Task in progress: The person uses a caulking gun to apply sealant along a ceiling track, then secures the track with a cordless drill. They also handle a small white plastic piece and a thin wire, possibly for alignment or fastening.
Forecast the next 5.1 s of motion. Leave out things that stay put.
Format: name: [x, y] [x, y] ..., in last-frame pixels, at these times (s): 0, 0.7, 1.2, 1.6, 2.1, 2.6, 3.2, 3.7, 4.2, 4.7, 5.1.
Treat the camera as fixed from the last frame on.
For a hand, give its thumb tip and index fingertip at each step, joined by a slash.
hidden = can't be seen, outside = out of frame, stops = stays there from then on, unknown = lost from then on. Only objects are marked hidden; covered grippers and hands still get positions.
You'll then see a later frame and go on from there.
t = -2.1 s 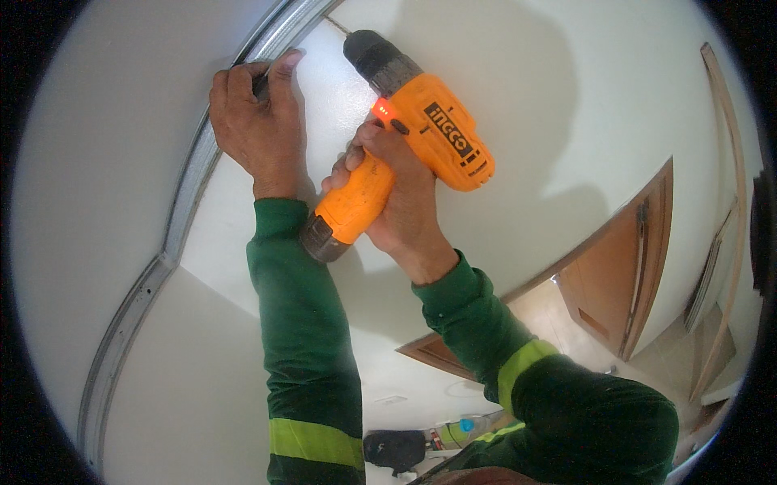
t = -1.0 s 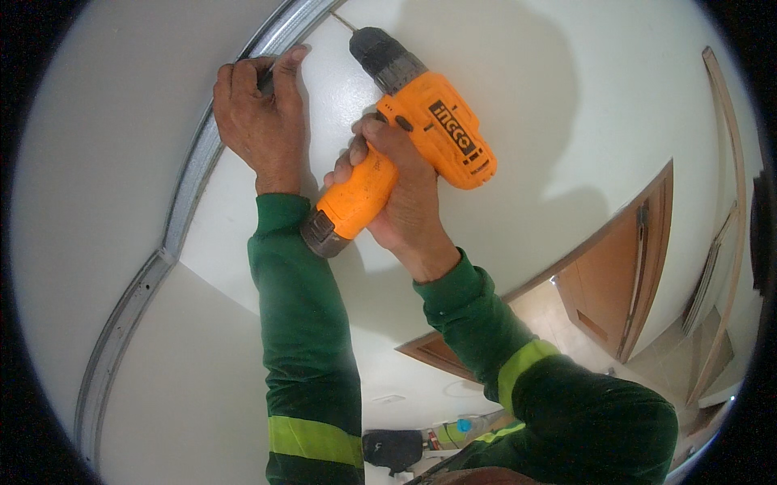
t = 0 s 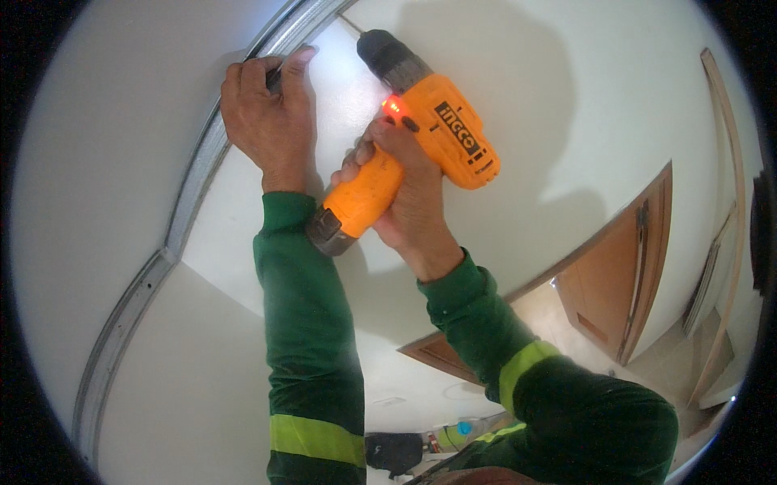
orange cordless drill: [421, 121] [421, 122] [417, 121] [419, 120] [424, 117] [444, 118] [426, 115] [427, 119] [431, 118] [430, 120] [420, 125]
right hand: [379, 128]/[380, 127] [379, 129]/[377, 125] [378, 128]/[378, 125] [377, 130]/[378, 127] [380, 130]/[378, 125] [409, 127]/[401, 130] [392, 125]/[377, 126] [392, 126]/[386, 124] [389, 129]/[389, 126] [384, 130]/[388, 122] [364, 145]/[373, 129]

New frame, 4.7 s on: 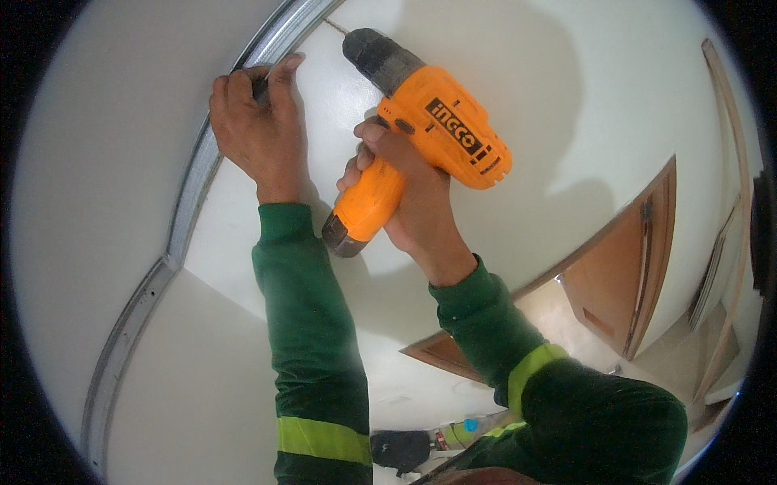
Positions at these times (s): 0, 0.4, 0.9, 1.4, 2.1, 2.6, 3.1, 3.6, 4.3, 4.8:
orange cordless drill: [419, 121] [409, 127] [452, 117] [419, 116] [409, 121] [411, 120] [411, 123] [409, 125] [415, 119] [411, 128]
right hand: [372, 134]/[376, 125] [352, 151]/[362, 133] [382, 134]/[390, 126] [387, 127]/[375, 125] [378, 126]/[365, 131] [373, 133]/[372, 132] [375, 135]/[367, 135] [380, 124]/[366, 134] [367, 136]/[369, 133] [360, 139]/[366, 130]

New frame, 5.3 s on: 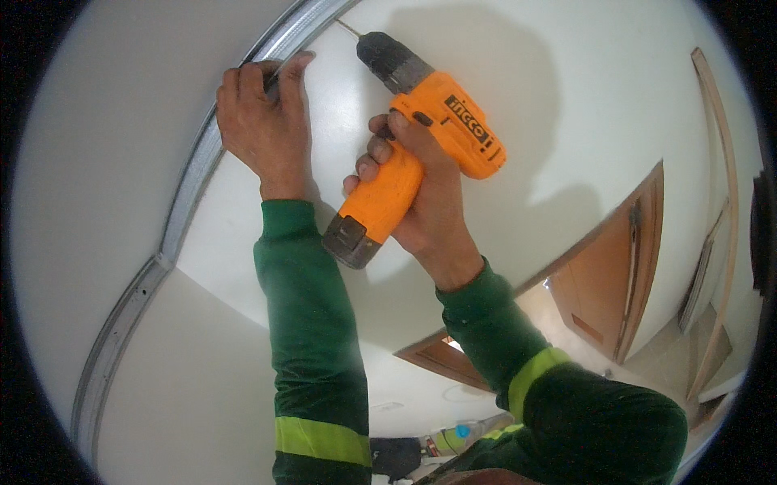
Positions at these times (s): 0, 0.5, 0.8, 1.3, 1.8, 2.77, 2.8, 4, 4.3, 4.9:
orange cordless drill: [430, 116] [437, 119] [425, 115] [419, 118] [414, 119] [418, 125] [418, 125] [425, 112] [431, 105] [547, 254]
left hand: [306, 60]/[276, 77] [307, 58]/[274, 75] [304, 58]/[274, 73] [303, 58]/[273, 75] [305, 59]/[271, 79] [306, 63]/[271, 81] [306, 63]/[271, 81] [406, 44]/[397, 102] [409, 42]/[405, 100] [530, 178]/[532, 185]
right hand: [387, 127]/[382, 125] [395, 130]/[393, 126] [390, 123]/[382, 124] [387, 123]/[377, 126] [381, 124]/[370, 129] [383, 130]/[375, 135] [385, 129]/[376, 134] [389, 108]/[377, 117] [395, 108]/[382, 115] [497, 270]/[498, 240]

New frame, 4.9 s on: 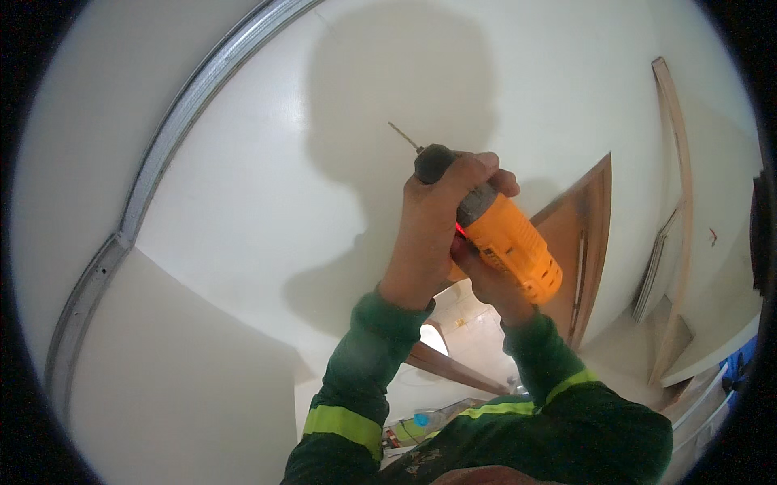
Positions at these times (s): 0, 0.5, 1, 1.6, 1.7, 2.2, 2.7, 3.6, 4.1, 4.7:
orange cordless drill: [495, 230] [454, 176] [377, 112] [372, 110] [374, 110] [379, 108] [380, 107] stops
left hand: [480, 157]/[482, 165] [450, 100]/[448, 141] [397, 65]/[367, 112] [392, 75]/[343, 107] [394, 76]/[349, 105] [400, 75]/[358, 100] [399, 70]/[358, 98] [395, 60]/[372, 87] [404, 68]/[361, 95] [399, 61]/[365, 91]
right hand: [448, 247]/[449, 220] [418, 189]/[413, 173] [347, 114]/[332, 105] [340, 112]/[327, 114] [342, 112]/[328, 115] [346, 111]/[332, 111] [348, 112]/[334, 113] [348, 110]/[343, 107] [353, 108]/[343, 107] [347, 109]/[335, 109]

